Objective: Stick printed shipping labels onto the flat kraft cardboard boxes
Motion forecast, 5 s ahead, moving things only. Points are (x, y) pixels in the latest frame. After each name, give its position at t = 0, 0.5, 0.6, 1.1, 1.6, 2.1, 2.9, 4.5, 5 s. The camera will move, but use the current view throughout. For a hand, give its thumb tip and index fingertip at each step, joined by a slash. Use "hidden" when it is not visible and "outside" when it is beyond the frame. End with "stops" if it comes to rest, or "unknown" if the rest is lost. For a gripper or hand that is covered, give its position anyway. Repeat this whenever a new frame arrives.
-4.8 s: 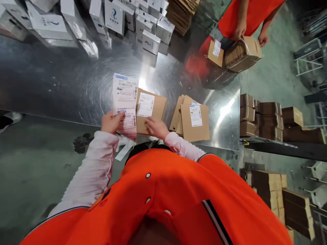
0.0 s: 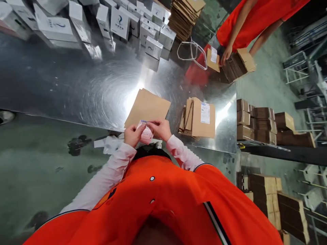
strip of printed shipping labels: (146, 133) (147, 122) (146, 127) (130, 114) (138, 119) (147, 125) (144, 124) (119, 136) (128, 119)
flat kraft cardboard box: (148, 111) (148, 111) (148, 111) (155, 113) (190, 107) (203, 119) stops
white shipping label: hidden (151, 108) (152, 107) (152, 106) (195, 101) (205, 113) stops
left hand: (146, 126)/(141, 131) (151, 132)/(150, 130) (148, 140)/(146, 138) (129, 113)/(129, 116) unknown
right hand: (147, 123)/(146, 123) (155, 97)/(157, 97) (155, 96)/(160, 90) (148, 124)/(147, 118) (206, 118)/(205, 115) (150, 127)/(149, 126) (146, 116)/(146, 116) (145, 101)/(147, 96) (153, 121)/(150, 114)

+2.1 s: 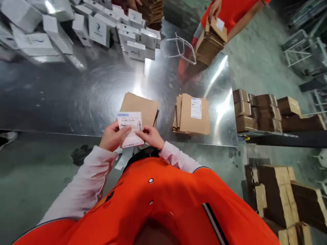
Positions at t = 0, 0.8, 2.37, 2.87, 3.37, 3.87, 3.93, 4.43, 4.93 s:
strip of printed shipping labels: (131, 129) (130, 127) (106, 143) (112, 124) (118, 102) (136, 128) (136, 129) (135, 126) (121, 143)
flat kraft cardboard box: (139, 112) (139, 112) (139, 112) (139, 119) (184, 108) (193, 115) stops
white shipping label: hidden hidden (138, 113) (138, 112) (189, 99) (195, 109) stops
left hand: (135, 129)/(132, 127) (131, 123)/(130, 125) (114, 148)/(111, 146) unknown
right hand: (134, 130)/(135, 129) (131, 119)/(132, 119) (131, 104)/(133, 98) (142, 123)/(138, 117) (198, 111)/(202, 105) (132, 132)/(133, 125) (134, 127)/(135, 122) (140, 105)/(142, 105) (132, 107)/(136, 97)

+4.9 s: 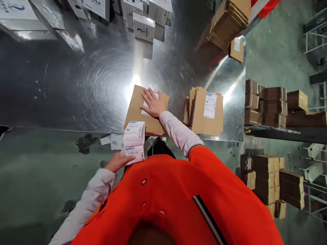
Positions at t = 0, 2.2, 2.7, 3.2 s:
strip of printed shipping labels: (134, 142) hidden (134, 111) (125, 102)
flat kraft cardboard box: hidden (144, 111) (150, 111) (204, 103)
white shipping label: (150, 103) (209, 106) (209, 106) hidden
white shipping label: hidden (149, 103) (150, 103) (213, 95)
right hand: (142, 101)/(146, 89) (151, 94)/(158, 85) (158, 120)/(161, 114) (224, 119)/(224, 112)

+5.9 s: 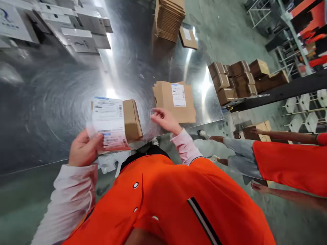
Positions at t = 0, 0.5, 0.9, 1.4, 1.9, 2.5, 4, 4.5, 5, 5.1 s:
strip of printed shipping labels: (109, 124) (111, 139) (115, 135) (116, 150) (98, 121) (77, 119) hidden (91, 127) (100, 125) (103, 125)
flat kraft cardboard box: (126, 120) (126, 120) (126, 120) (126, 120) (124, 123) (178, 102) (177, 103) (177, 103) hidden hidden
flat kraft cardboard box: hidden hidden hidden hidden hidden (119, 122) (119, 122) (118, 122) (178, 102) (178, 102)
white shipping label: hidden hidden (118, 127) (118, 115) (117, 115) (179, 94) (179, 95) (179, 95) hidden hidden
white shipping label: hidden hidden hidden hidden hidden hidden (116, 114) (115, 113) (178, 94) (178, 94)
left hand: (107, 134)/(105, 132) (106, 136)/(106, 141) (118, 136)/(118, 135) (119, 159)/(120, 159) (95, 129)/(95, 129) (97, 136)/(90, 131) unknown
right hand: (151, 116)/(152, 110) (109, 132)/(109, 130) (111, 116)/(113, 116) (107, 104)/(111, 95) (131, 127)/(135, 120) (170, 105)/(178, 95) (103, 118)/(105, 109) (131, 126)/(135, 118) (173, 106)/(180, 99) (142, 120)/(146, 112)

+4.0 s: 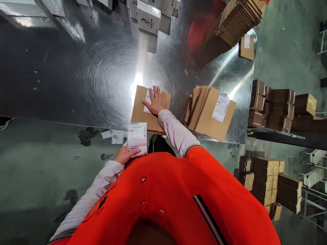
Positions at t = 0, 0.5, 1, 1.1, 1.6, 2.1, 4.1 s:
strip of printed shipping labels: hidden (131, 108) (146, 115) (151, 117) (146, 131) (146, 117) (150, 132)
flat kraft cardboard box: (149, 109) (150, 109) (217, 115) (217, 116) (217, 116) (217, 116) hidden
white shipping label: (150, 101) (150, 100) (222, 107) (221, 108) (221, 108) (221, 108) hidden
white shipping label: hidden hidden hidden hidden hidden (150, 102) (230, 113)
right hand: (142, 102)/(146, 93) (162, 119)/(168, 112) (218, 122)/(225, 116) (184, 125)/(188, 116) (148, 124)/(148, 123) (152, 92)/(154, 93) (152, 131)/(150, 135)

